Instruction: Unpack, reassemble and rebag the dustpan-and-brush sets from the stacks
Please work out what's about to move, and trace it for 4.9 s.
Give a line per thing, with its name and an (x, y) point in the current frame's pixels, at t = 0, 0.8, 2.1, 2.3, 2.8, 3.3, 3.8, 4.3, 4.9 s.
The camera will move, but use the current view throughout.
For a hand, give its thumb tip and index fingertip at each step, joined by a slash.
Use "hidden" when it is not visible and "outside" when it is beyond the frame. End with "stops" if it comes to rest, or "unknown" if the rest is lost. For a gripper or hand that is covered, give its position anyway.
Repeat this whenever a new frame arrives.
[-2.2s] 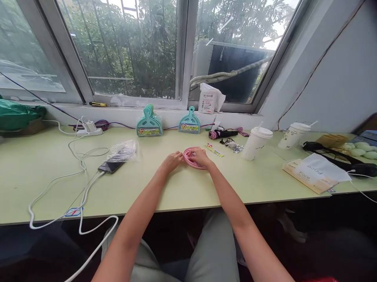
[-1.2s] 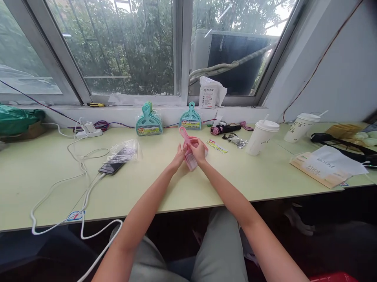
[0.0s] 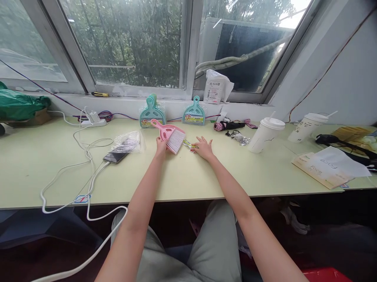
pink dustpan and brush set: (171, 136) (181, 134) (182, 134) (184, 134) (184, 134) (182, 133) (182, 134) (189, 134) (187, 141)
colourful paper label card: (190, 146) (188, 139) (202, 129) (192, 138) (192, 139) (191, 138) (191, 139) (196, 137) (194, 141)
clear plastic bag: (128, 142) (128, 142) (128, 142) (128, 142) (128, 142) (128, 142) (128, 142) (128, 141) (163, 142)
left hand: (169, 138)/(164, 137) (184, 141)/(175, 138) (183, 139)/(175, 134) (187, 141)/(178, 134) (186, 141)/(178, 134) (186, 144)/(173, 133) (186, 144)/(176, 133) (163, 137)/(157, 133) (166, 146)/(164, 142)
right hand: (191, 148)/(191, 146) (185, 141)/(188, 141) (201, 131)/(201, 132) (195, 135)/(198, 137) (194, 136)/(197, 137) unknown

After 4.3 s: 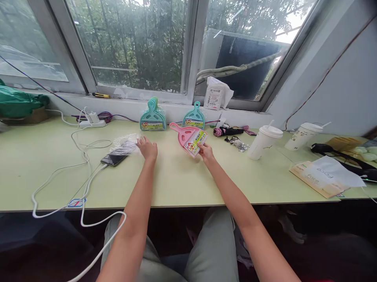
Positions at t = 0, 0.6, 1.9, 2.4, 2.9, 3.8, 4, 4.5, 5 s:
pink dustpan and brush set: (190, 139) (187, 146) (184, 137) (188, 136) (191, 134) (193, 134) (190, 134) (176, 135) (177, 141)
colourful paper label card: (197, 142) (195, 146) (191, 142) (194, 143) (196, 144) (196, 141) (194, 140) (180, 139) (180, 144)
clear plastic bag: (128, 144) (163, 146) (164, 128) (179, 133) (186, 134) (192, 134) (191, 134) (176, 136) (177, 142)
left hand: (163, 141)/(158, 137) (166, 150)/(164, 146) (169, 133)/(163, 131) (187, 144)/(187, 138) (192, 149)/(189, 140) (192, 148)/(189, 139) (188, 146)/(185, 138) (171, 141)/(173, 139) (173, 145)/(174, 141)
right hand: (197, 144)/(198, 142) (196, 148)/(196, 146) (191, 142)/(193, 142) (193, 142)/(195, 142) (200, 140)/(200, 141) (198, 139)/(201, 139) (198, 138)/(198, 139) (188, 152)/(183, 145) (185, 152)/(182, 152)

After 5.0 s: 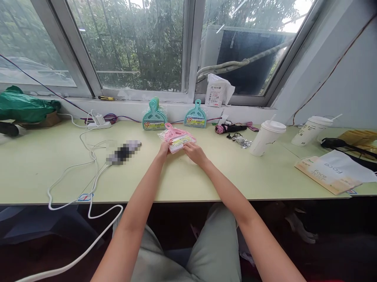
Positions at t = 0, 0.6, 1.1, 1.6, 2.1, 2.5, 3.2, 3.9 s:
clear plastic bag: (177, 139) (178, 137) (179, 141) (178, 145) (177, 145) (176, 145) (177, 145) (182, 145)
right hand: (185, 149)/(183, 150) (188, 146)/(185, 144) (185, 148)/(183, 147) (186, 148)/(184, 151) (192, 149)/(192, 150) (191, 148)/(192, 149) (191, 145)/(189, 145) (193, 145)/(191, 146)

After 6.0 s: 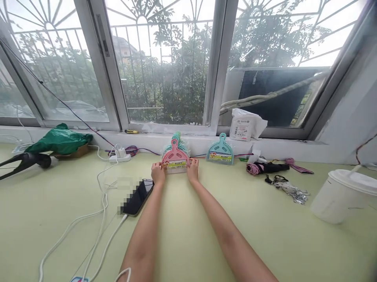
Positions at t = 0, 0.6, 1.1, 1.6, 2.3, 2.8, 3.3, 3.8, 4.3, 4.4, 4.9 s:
teal dustpan: (221, 151) (221, 151) (220, 151) (219, 155) (201, 183) (209, 187) (219, 184) (209, 185) (200, 184) (200, 184) (220, 198)
teal brush with blue bristles: (221, 152) (221, 152) (220, 152) (218, 156) (200, 182) (209, 185) (219, 183) (208, 184) (200, 183) (200, 184) (217, 198)
colourful paper label card: (220, 157) (220, 157) (220, 157) (220, 163) (209, 194) (227, 199) (240, 198) (235, 206) (285, 206) (321, 231) (321, 231)
clear plastic bag: (221, 152) (221, 152) (220, 152) (218, 156) (202, 185) (204, 187) (125, 177) (129, 196) stops
left hand: (164, 166)/(163, 164) (166, 161)/(159, 156) (167, 156)/(159, 151) (185, 164)/(180, 157) (193, 183)/(194, 181) (192, 180)/(193, 177) (142, 179)/(118, 180) (201, 186)/(197, 179) (187, 177)/(190, 180) (186, 177)/(189, 181) (216, 191)/(217, 185)
right hand: (187, 165)/(188, 160) (190, 157)/(194, 154) (231, 155)/(233, 155) (235, 160)/(233, 159) (216, 192)/(216, 200) (224, 195)/(227, 190) (235, 193)/(236, 187) (233, 188)/(224, 187) (254, 187)/(253, 190) (244, 186)/(243, 189) (223, 191)/(224, 192)

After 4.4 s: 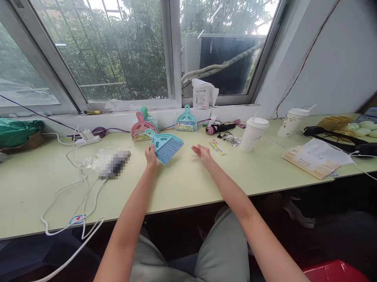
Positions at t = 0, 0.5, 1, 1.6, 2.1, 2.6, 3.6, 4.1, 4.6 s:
teal dustpan: (166, 146) (179, 152) (173, 151) (167, 158) (179, 159) (192, 158) (177, 150) (167, 148) (171, 149)
teal brush with blue bristles: (167, 147) (179, 154) (193, 145) (199, 159) (191, 159) (192, 157) (177, 151) (167, 149) (172, 150)
colourful paper label card: (217, 147) (217, 147) (217, 147) (217, 147) (217, 147) (217, 147) (222, 149) (187, 156) (186, 143)
left hand: (153, 142)/(156, 146) (174, 146)/(176, 143) (161, 145)/(163, 141) (154, 150)/(152, 153) (171, 156)/(170, 159) (175, 158)/(179, 158) (171, 151)/(168, 149) (164, 151)/(160, 147) (170, 149)/(165, 148)
right hand: (197, 142)/(197, 144) (181, 146)/(182, 148) (193, 136)/(188, 142) (194, 150)/(198, 150) (187, 150)/(189, 150) (185, 156)/(186, 155) (214, 145)/(216, 138) (190, 152)/(185, 151) (189, 142)/(187, 138)

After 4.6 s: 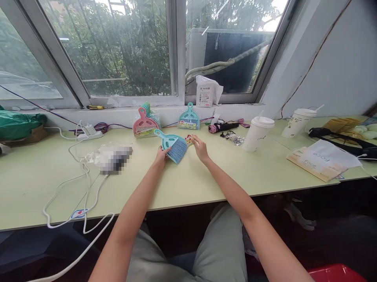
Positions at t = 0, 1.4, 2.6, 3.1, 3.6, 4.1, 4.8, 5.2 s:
teal dustpan: (174, 146) (187, 139) (182, 148) (180, 148) (180, 139) (182, 137) (187, 132) (182, 137)
teal brush with blue bristles: (174, 147) (186, 138) (183, 148) (180, 148) (181, 139) (182, 137) (188, 132) (182, 137)
colourful paper label card: (190, 140) (192, 141) (187, 148) (183, 149) (186, 144) (186, 143) (191, 139) (186, 142)
clear plastic bag: (104, 156) (114, 155) (147, 154) (161, 143) (162, 133) (170, 134) (184, 132) (180, 138)
left hand: (172, 146)/(167, 145) (141, 150)/(141, 153) (156, 148)/(157, 148) (172, 147)/(174, 148) (162, 138)/(163, 138) (180, 145)/(180, 140) (184, 145)/(189, 144) (178, 148)/(177, 143)
right hand: (191, 139)/(189, 135) (193, 144)/(195, 140) (189, 149)/(189, 145) (184, 150)/(185, 148) (186, 144)/(187, 142) (185, 143)/(188, 141) (191, 140)/(193, 136) (189, 143)/(190, 145)

